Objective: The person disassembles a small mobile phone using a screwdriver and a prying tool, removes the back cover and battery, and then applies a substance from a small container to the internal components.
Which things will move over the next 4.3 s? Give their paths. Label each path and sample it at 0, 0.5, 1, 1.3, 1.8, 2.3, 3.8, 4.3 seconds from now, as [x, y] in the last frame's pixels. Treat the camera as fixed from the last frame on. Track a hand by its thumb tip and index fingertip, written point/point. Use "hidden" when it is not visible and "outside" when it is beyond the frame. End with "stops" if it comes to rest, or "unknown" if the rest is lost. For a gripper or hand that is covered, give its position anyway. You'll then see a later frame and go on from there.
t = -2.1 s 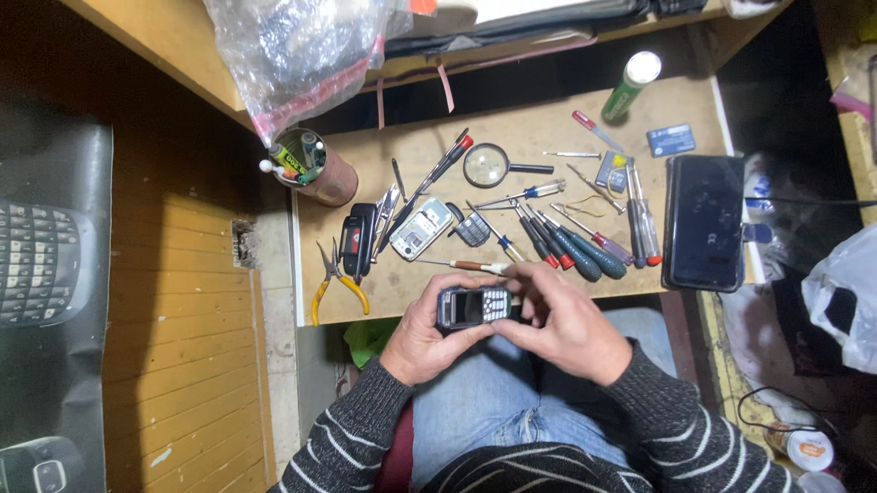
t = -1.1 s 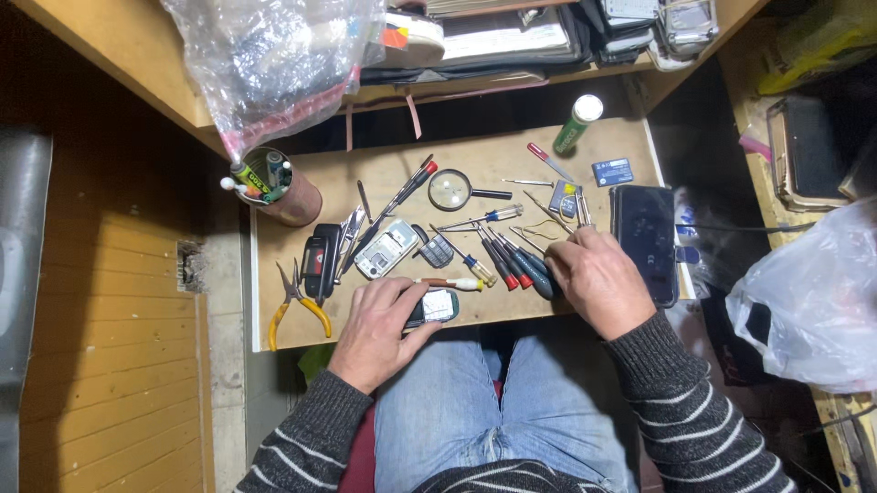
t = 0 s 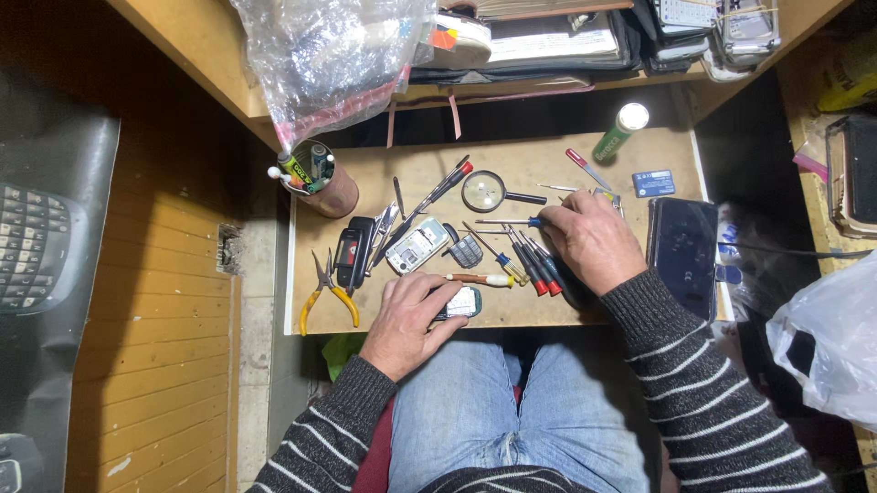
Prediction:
thin metal prying tool: [562, 188] [562, 188] [568, 188] [565, 202] [500, 305] [501, 307] [501, 305] [509, 305]
right hand: [548, 231]/[545, 217] [620, 200]/[617, 184] [573, 193]/[581, 193] [569, 215]/[571, 206] [508, 311]/[501, 300] [509, 313]/[502, 307] [505, 309]/[499, 309] [514, 306]/[505, 307]

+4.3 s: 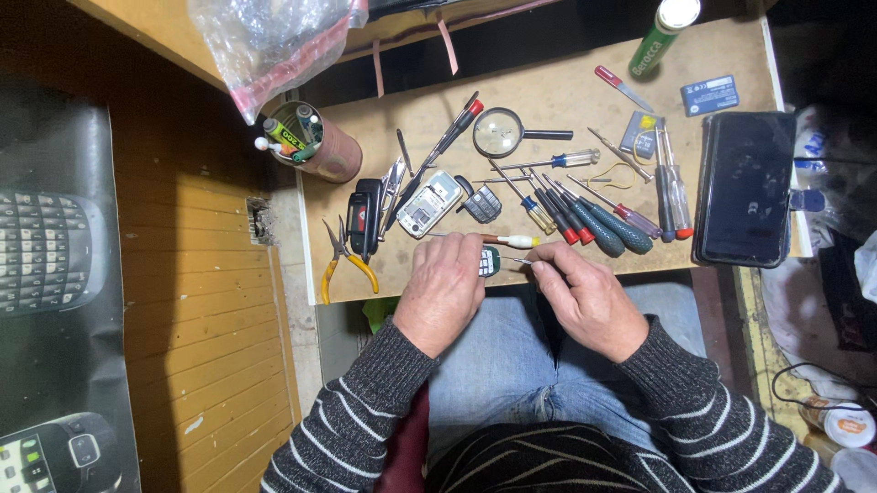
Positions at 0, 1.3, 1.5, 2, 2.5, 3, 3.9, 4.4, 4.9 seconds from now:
phone circuit board with screen and white keypad: [484, 262] [488, 272] [491, 274] [496, 273] [498, 275] [498, 272] [488, 255] stops
left hand: [475, 282]/[476, 249] [498, 285]/[487, 280] [501, 288]/[492, 267] [499, 284]/[495, 264] [498, 284]/[492, 268] [495, 279]/[496, 260] [501, 269]/[496, 234] stops
right hand: [536, 261]/[526, 262] [512, 267]/[495, 259] [514, 270]/[498, 259] [510, 281]/[499, 269] [510, 281]/[499, 270] [543, 281]/[537, 271] [537, 261]/[532, 262] stops

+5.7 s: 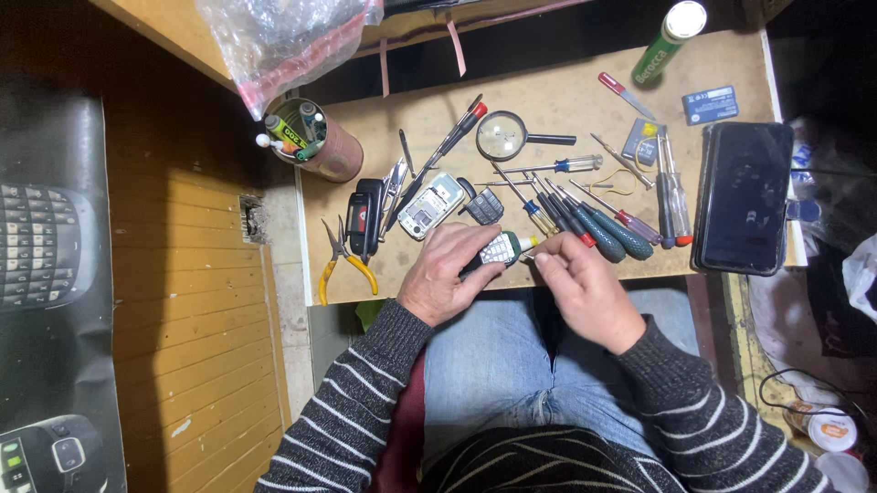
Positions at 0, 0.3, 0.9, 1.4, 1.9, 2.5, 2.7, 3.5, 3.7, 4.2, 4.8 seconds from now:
thin metal prying tool: [534, 255] [528, 255] [525, 265] [524, 265] [516, 266] [512, 263] [512, 264] hidden hidden hidden [516, 267]
left hand: [502, 267]/[501, 227] [503, 264]/[500, 231] [505, 262]/[499, 229] [507, 273]/[504, 231] [496, 266]/[497, 227] [497, 267]/[500, 225] [495, 270]/[500, 232] [498, 275]/[482, 190] [484, 291]/[469, 189] [495, 272]/[477, 216] [501, 268]/[471, 226]
right hand: [542, 256]/[532, 257] [534, 261]/[529, 258] [532, 272]/[523, 267] [534, 264]/[526, 264] [519, 273]/[515, 269] [518, 273]/[518, 269] [516, 275]/[517, 269] [502, 274]/[498, 234] [493, 275]/[495, 225] [506, 285]/[502, 253] [501, 276]/[510, 304]

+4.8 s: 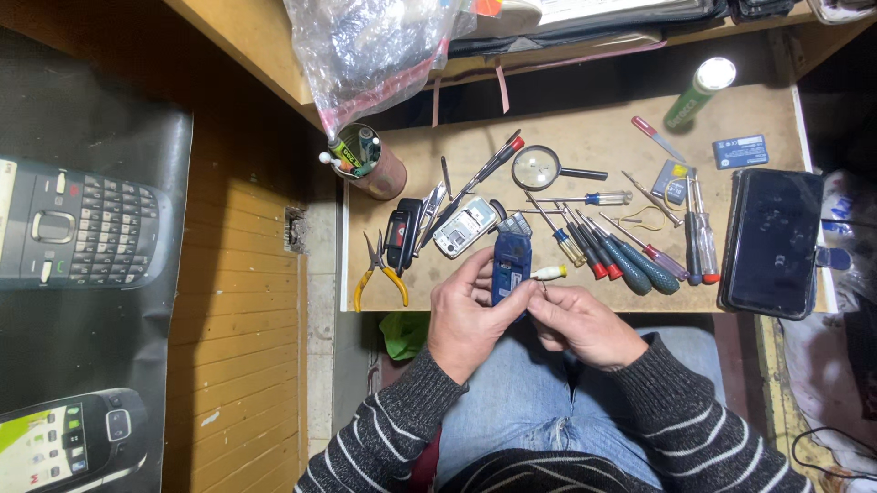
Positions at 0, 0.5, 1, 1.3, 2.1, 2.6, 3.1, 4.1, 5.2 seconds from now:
phone circuit board with screen and white keypad: hidden hidden hidden hidden [533, 266] [537, 261] [545, 261] [526, 271] [507, 273]
blue plastic phone housing: [511, 268] [514, 273] [518, 273] [518, 272] [519, 281] [508, 270] [498, 265] [436, 266] [457, 278]
thin metal prying tool: [544, 289] [546, 292] hidden hidden hidden [582, 273] hidden hidden hidden
left hand: [531, 286]/[504, 246] [532, 287]/[500, 245] [535, 294]/[509, 258] [535, 288]/[510, 263] [522, 299]/[537, 273] [493, 280]/[525, 265] [483, 268]/[517, 254] [417, 267]/[453, 250] [438, 275]/[473, 262]
right hand: [528, 297]/[535, 323] [523, 305]/[520, 324] [521, 298]/[517, 311] [526, 304]/[525, 311] [547, 300]/[552, 272] [553, 293]/[546, 277] [564, 282]/[574, 295] [537, 304]/[549, 282] [523, 300]/[529, 257]

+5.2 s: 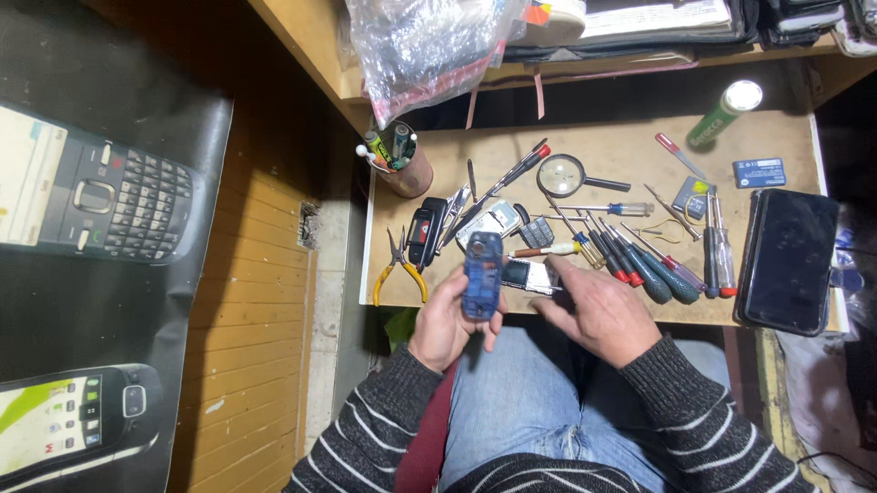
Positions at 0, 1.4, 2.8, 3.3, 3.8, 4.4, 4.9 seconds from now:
blue plastic phone housing: [481, 277] [516, 290] stops
thin metal prying tool: hidden [553, 276] [551, 270] [552, 271] [546, 272] [536, 269] [535, 268]
left hand: [464, 273]/[497, 263] [510, 269]/[516, 263] [502, 271]/[509, 255] [496, 268]/[501, 251] [496, 264]/[507, 249] [500, 266]/[507, 249] [502, 272]/[504, 250]
right hand: [544, 304]/[551, 262] [553, 280]/[549, 276] [558, 277]/[554, 270] [556, 277]/[553, 268] [544, 277]/[540, 268] [534, 272]/[531, 266] [536, 275]/[531, 268]

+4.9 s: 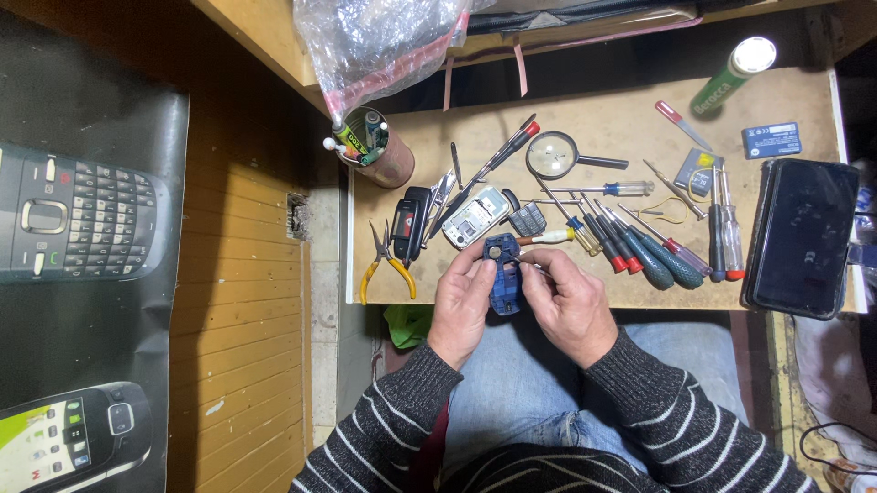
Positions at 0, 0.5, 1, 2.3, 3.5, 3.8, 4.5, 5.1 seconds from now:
blue plastic phone housing: [503, 275] [503, 275] [507, 278] [511, 285] [489, 304] [503, 292] [506, 296] [500, 289]
thin metal prying tool: [523, 260] [524, 261] [537, 259] [543, 258] [529, 269] [541, 266] [535, 272] [555, 259]
left hand: [491, 264]/[493, 239] [493, 267]/[494, 242] [497, 269]/[501, 242] [504, 272]/[514, 252] [484, 281]/[519, 295] [506, 276]/[511, 261] [510, 287]/[521, 283] [487, 260]/[509, 272]
right hand: [524, 267]/[519, 260] [528, 267]/[521, 261] [542, 258]/[533, 252] [551, 258]/[544, 252] [524, 271]/[518, 267] [538, 269]/[532, 256] [531, 275]/[523, 272] [562, 266]/[545, 248]

